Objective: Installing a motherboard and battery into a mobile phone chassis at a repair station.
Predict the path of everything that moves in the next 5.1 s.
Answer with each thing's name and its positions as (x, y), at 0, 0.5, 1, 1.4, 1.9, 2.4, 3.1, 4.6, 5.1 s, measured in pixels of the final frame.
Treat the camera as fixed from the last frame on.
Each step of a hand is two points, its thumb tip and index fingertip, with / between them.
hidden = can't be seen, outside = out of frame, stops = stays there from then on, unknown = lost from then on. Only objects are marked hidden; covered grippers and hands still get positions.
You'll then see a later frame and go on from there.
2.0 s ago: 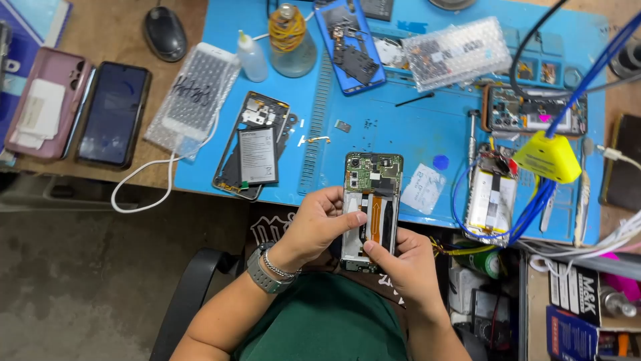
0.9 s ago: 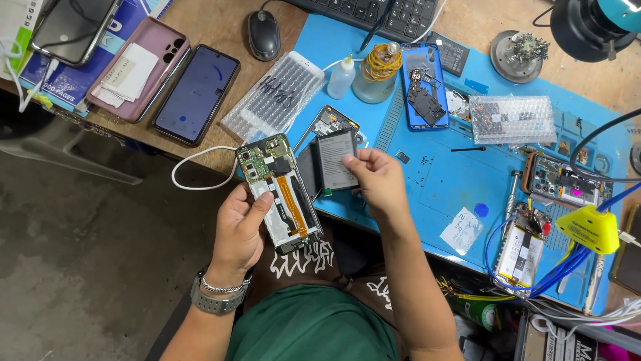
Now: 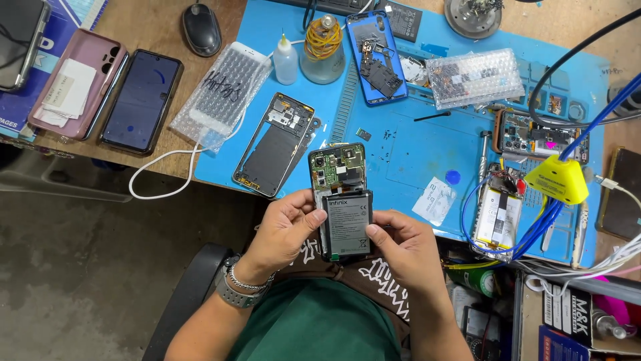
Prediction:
open phone chassis with green motherboard: (340, 199) (351, 201) (354, 204) (355, 208) (356, 213) (359, 215) (364, 220) (359, 189) (353, 200)
grey Infinix phone battery: (349, 225) (356, 223) (358, 224) (360, 227) (360, 232) (364, 233) (362, 238) (370, 208) (450, 218)
left hand: (328, 209)/(338, 200) (339, 209)/(350, 198) (340, 219)/(351, 207) (341, 222)/(351, 210) (347, 221)/(355, 212) (347, 223)/(358, 211) (352, 233)/(363, 217) (348, 206)/(351, 215) (340, 206)/(346, 198)
right hand: (366, 225)/(357, 217) (373, 224)/(367, 215) (377, 224)/(378, 218) (375, 227)/(378, 227) (381, 225)/(388, 205) (421, 217)/(420, 207) (405, 215)/(401, 194) (351, 234)/(387, 188) (461, 213)/(434, 218)

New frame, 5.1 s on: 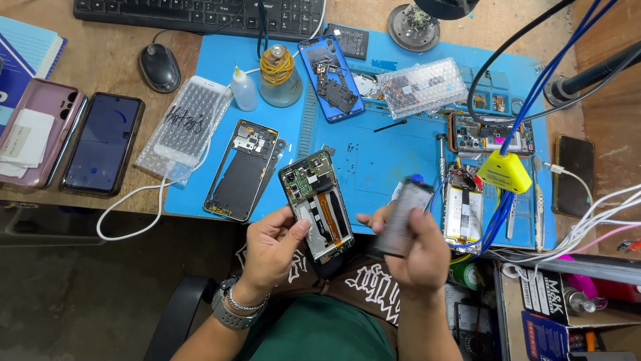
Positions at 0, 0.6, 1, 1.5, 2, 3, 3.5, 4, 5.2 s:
open phone chassis with green motherboard: (317, 213) (333, 222) (332, 224) (324, 211) (334, 217) (337, 223) (338, 228) (336, 232) (331, 224)
grey Infinix phone battery: (403, 218) (408, 208) (398, 199) (345, 237) (341, 241) (340, 244) (341, 247) (338, 250) (331, 241)
left hand: (306, 220)/(311, 212) (323, 237)/(332, 226) (322, 232)/(328, 218) (320, 224)/(326, 209) (325, 227)/(334, 212) (327, 233)/(334, 215) (327, 235)/(336, 221) (323, 238)/(332, 226) (319, 224)/(325, 221)
right hand: (416, 212)/(393, 220) (419, 197)/(406, 219) (414, 190)/(396, 208) (353, 233)/(348, 238) (349, 238)/(343, 240) (358, 227)/(362, 208) (358, 232)/(359, 211) (358, 231)/(357, 223) (333, 263)/(335, 259)

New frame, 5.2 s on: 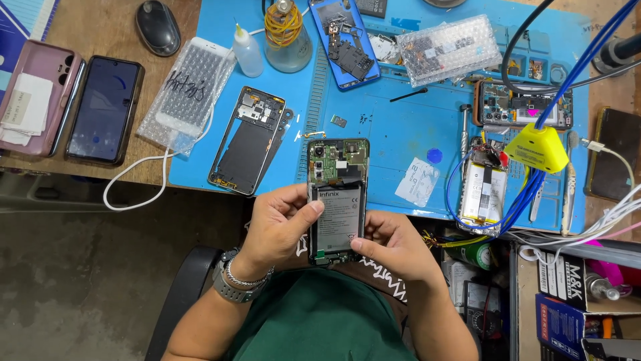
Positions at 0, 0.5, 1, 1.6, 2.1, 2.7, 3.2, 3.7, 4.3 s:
open phone chassis with green motherboard: (338, 201) (344, 199) (344, 206) (351, 194) (353, 187) (342, 180) (349, 219) (350, 223) (346, 212)
grey Infinix phone battery: (338, 219) (342, 219) (340, 224) (349, 210) (351, 203) (341, 198) (344, 239) (347, 243) (344, 230)
left hand: (324, 201)/(331, 197) (326, 200)/(333, 195) (340, 210)/(329, 209) (342, 212)/(339, 204) (343, 220)/(339, 204) (319, 197)/(302, 222) (334, 223)/(332, 231) (331, 217)/(329, 232) (330, 207)/(334, 218)
right hand: (338, 241)/(341, 237) (341, 239)/(350, 242) (341, 226)/(347, 227) (342, 216)/(347, 212) (344, 212)/(349, 213) (334, 201)/(337, 189) (347, 225)/(349, 211) (368, 221)/(369, 240) (350, 226)/(352, 228)

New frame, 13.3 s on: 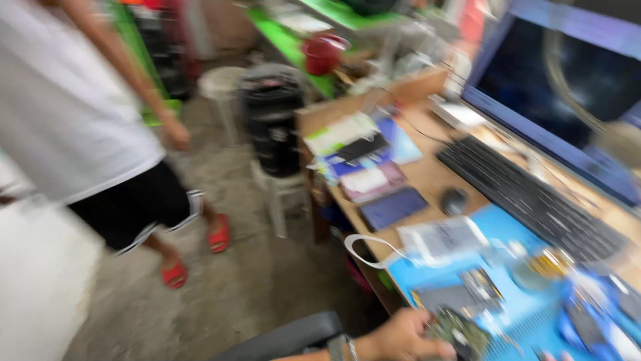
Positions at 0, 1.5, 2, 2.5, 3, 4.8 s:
open phone chassis with green motherboard: (457, 339) outside outside outside outside hidden
left hand: (450, 344)/(454, 326) outside outside outside outside unknown

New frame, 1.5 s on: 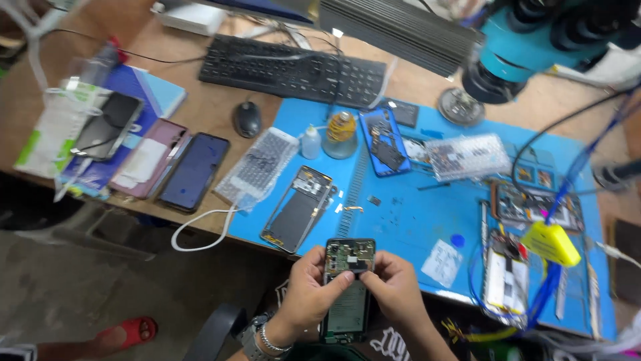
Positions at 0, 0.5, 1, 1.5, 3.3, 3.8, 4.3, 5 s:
open phone chassis with green motherboard: (348, 289) (361, 296) (360, 295) (360, 292) hidden hidden (365, 261) (364, 283)
grey Infinix phone battery: (347, 306) (361, 314) (358, 313) (358, 310) hidden hidden hidden (371, 300)
left hand: (353, 274)/(348, 261) (367, 274)/(356, 266) stops
right hand: (361, 273)/(368, 279) (370, 283)/(374, 285) stops

